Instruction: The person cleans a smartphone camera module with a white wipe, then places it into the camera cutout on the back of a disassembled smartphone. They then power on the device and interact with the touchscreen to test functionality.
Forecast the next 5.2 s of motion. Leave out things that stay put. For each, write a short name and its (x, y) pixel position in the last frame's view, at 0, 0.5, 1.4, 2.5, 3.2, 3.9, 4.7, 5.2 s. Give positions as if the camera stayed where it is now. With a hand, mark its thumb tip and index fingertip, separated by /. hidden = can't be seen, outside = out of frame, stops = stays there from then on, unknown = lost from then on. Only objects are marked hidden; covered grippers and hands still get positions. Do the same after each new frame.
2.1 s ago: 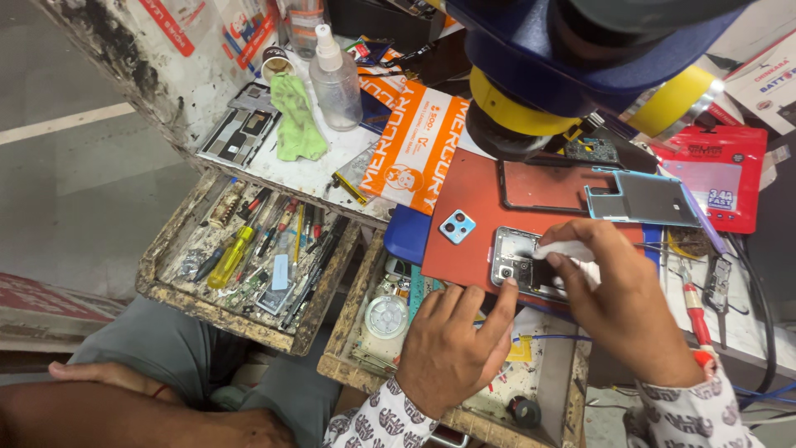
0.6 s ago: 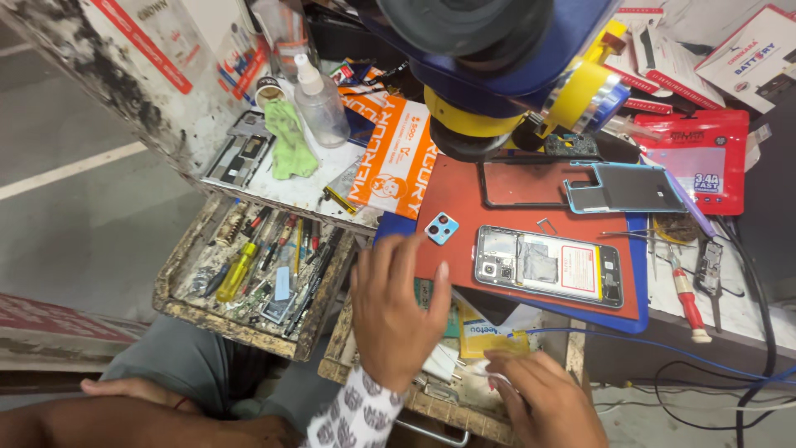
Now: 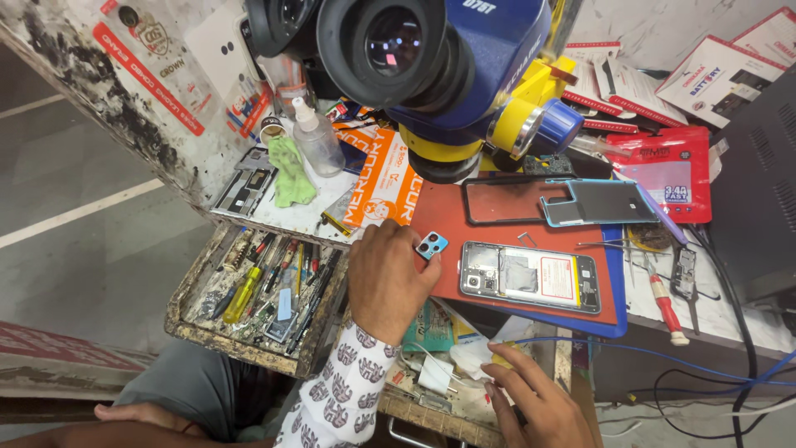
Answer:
light blue camera module cover: (430, 245) (425, 238) (561, 383) (562, 326) (479, 283) stops
left hand: (434, 255)/(414, 251) (414, 243)/(409, 245) (523, 383)/(539, 400) (453, 330)/(456, 304) (454, 332)/(451, 286) (463, 333)/(455, 284) stops
right hand: (492, 392)/(488, 370) (497, 390)/(498, 374) (551, 403)/(575, 347) (563, 348)/(568, 295) (487, 304)/(474, 276) (501, 304)/(468, 275) (488, 298)/(479, 273) (492, 293)/(487, 275)

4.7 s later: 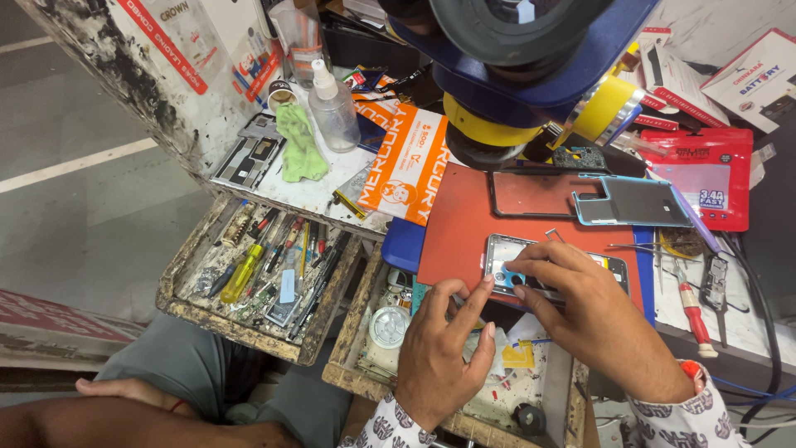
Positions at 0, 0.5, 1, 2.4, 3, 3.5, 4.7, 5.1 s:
blue-edged phone back panel: (631, 202) (631, 202) (631, 202) (631, 200) (634, 201) (640, 184) stops
left hand: (490, 332)/(489, 276) (491, 332)/(489, 279) (493, 307)/(493, 267) (514, 329)/(527, 285) (515, 333)/(528, 286) (514, 332)/(527, 285) (510, 331)/(522, 284) (508, 331)/(520, 282)
right hand: (519, 296)/(511, 268) (521, 290)/(516, 271) (521, 289)/(513, 268) (613, 236)/(613, 211) (600, 237)/(604, 214) (643, 178)/(648, 169) (598, 321)/(607, 284) (584, 319)/(605, 290)

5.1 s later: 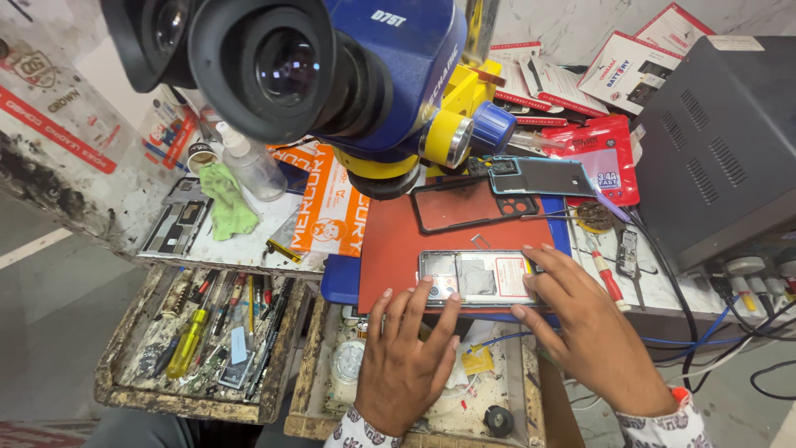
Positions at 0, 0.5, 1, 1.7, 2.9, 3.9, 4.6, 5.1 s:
smartphone: (483, 277) (483, 277) (484, 282) (483, 291) (468, 332) (459, 350) (436, 346) (441, 344)
left hand: (454, 343)/(452, 294) (457, 340)/(442, 290) (458, 321)/(444, 261) (440, 319)/(446, 270) (466, 370)/(431, 270) (407, 339)/(449, 318) (391, 340)/(431, 323) (393, 341)/(460, 305)
right hand: (517, 315)/(529, 284) (512, 319)/(508, 259) (513, 321)/(505, 262) (513, 329)/(511, 274) (527, 357)/(507, 314) (482, 357)/(469, 329) (467, 352)/(474, 327) (468, 349)/(479, 320)

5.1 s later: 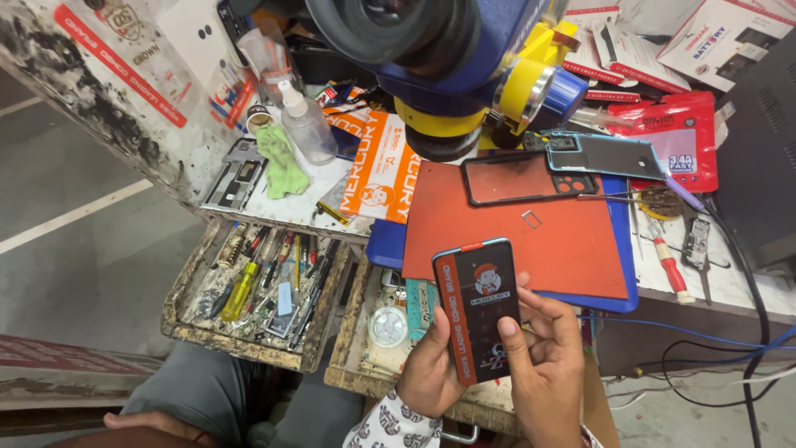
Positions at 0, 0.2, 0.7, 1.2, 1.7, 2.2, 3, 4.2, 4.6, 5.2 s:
smartphone: (480, 311) (481, 310) (489, 311) (479, 305) (480, 309) (484, 309) (493, 318) (498, 321) stops
left hand: (432, 302)/(502, 276) (434, 299)/(505, 278) (442, 298)/(504, 292) (425, 289)/(509, 284) (428, 297)/(509, 288) (436, 298)/(509, 296) (442, 295)/(517, 294) (446, 302)/(514, 300) stops
right hand: (505, 321)/(520, 294) (506, 321)/(520, 293) (516, 326)/(526, 295) (510, 344)/(519, 285) (490, 366)/(518, 288) (496, 360)/(525, 292) (529, 338)/(553, 278) (528, 342)/(542, 303) (531, 340)/(538, 316) (537, 342)/(542, 319)

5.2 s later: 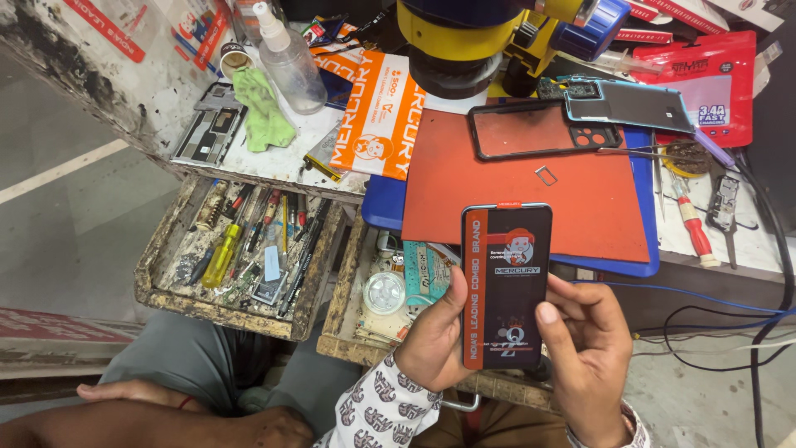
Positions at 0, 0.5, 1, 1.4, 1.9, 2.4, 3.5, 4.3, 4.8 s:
left hand: (452, 267)/(520, 265) (451, 270)/(523, 267) (454, 272)/(523, 270) (457, 273)/(526, 271) (451, 269)/(529, 269) (459, 279)/(535, 280) (465, 315)/(526, 270) (480, 314)/(516, 253) (464, 278)/(508, 253)
right hand: (546, 309)/(552, 285) (548, 309)/(550, 286) (549, 309)/(554, 285) (553, 308)/(562, 281) (538, 318)/(572, 263) (505, 306)/(569, 239) (511, 337)/(569, 251) (488, 290)/(569, 194) (471, 284)/(558, 176)

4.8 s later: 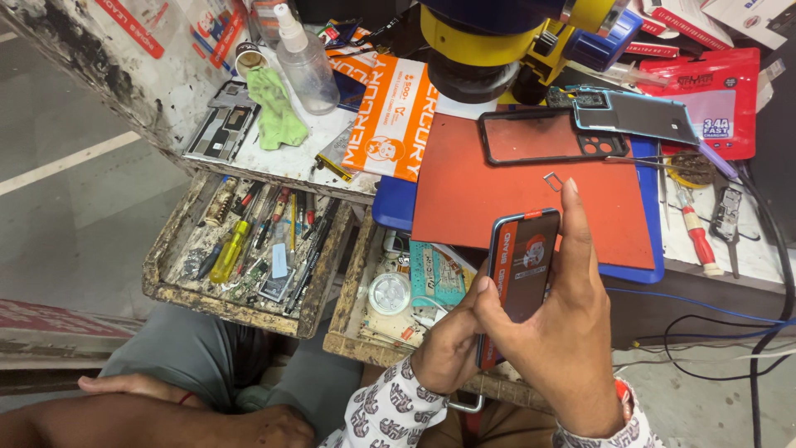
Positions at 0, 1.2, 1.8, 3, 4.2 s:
left hand: (478, 279)/(521, 256) (477, 312)/(527, 258) (494, 314)/(549, 275) (486, 313)/(537, 272) (483, 309)/(543, 266)
right hand: (486, 284)/(577, 181) (514, 281)/(554, 197) (553, 234)/(555, 216) (546, 256)/(548, 242) (512, 384)/(576, 261)

